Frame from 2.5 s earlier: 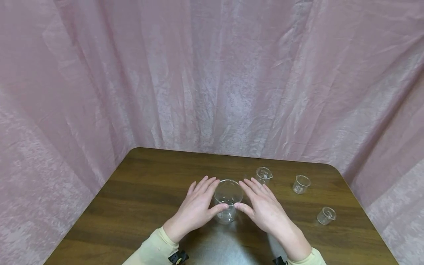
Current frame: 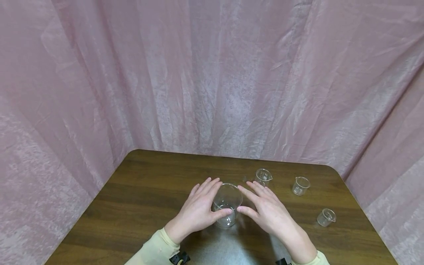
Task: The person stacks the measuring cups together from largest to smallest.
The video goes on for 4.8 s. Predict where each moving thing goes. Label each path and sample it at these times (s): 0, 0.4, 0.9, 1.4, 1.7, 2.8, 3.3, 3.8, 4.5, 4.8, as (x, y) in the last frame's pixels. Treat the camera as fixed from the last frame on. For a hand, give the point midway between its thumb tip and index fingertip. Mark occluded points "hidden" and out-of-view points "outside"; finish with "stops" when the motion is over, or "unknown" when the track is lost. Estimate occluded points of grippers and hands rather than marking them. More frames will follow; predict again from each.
right hand: (236, 197) (236, 197) (239, 195) (244, 190) (248, 188) (262, 179) stops

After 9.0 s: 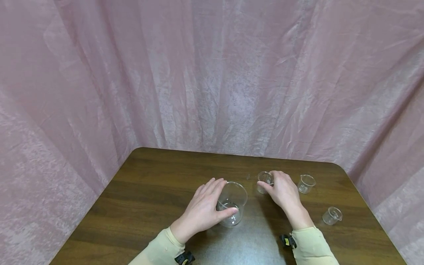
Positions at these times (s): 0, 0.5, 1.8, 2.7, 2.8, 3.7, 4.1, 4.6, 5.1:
medium clear glass beaker: (265, 183) (263, 182) (255, 180) (253, 180) (253, 179) (248, 181) (242, 182) (237, 188) (236, 192)
right hand: (262, 177) (260, 177) (252, 176) (248, 178) (249, 178) (243, 179) (238, 180) (232, 185) (230, 189)

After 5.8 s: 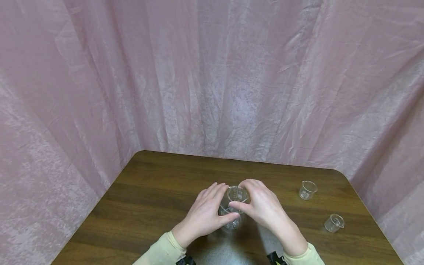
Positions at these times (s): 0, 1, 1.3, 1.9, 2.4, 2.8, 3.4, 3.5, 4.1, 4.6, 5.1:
medium clear glass beaker: (237, 198) (236, 202) (236, 203) (234, 206) (232, 208) (232, 210) stops
right hand: (233, 196) (232, 200) (232, 201) (231, 204) (232, 206) (232, 208) (233, 210) (233, 210) (232, 209) (229, 206) (230, 201)

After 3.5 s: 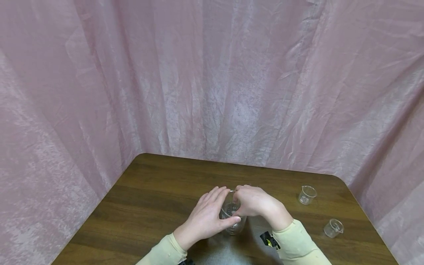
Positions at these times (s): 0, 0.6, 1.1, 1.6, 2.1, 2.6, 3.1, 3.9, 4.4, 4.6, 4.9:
right hand: (233, 213) (233, 212) (230, 209) (231, 203) (232, 201) (234, 200) (235, 199) (239, 198) (243, 196) (245, 194) (248, 192)

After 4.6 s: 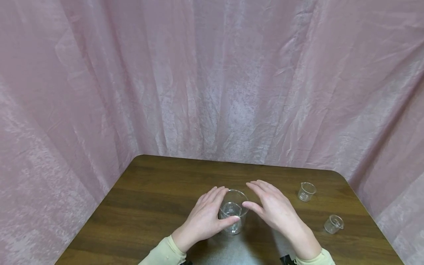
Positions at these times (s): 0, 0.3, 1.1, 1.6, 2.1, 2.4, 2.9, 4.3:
right hand: (243, 194) (246, 191) (256, 186) (262, 185) (268, 183) (271, 183) (282, 180) (299, 181)

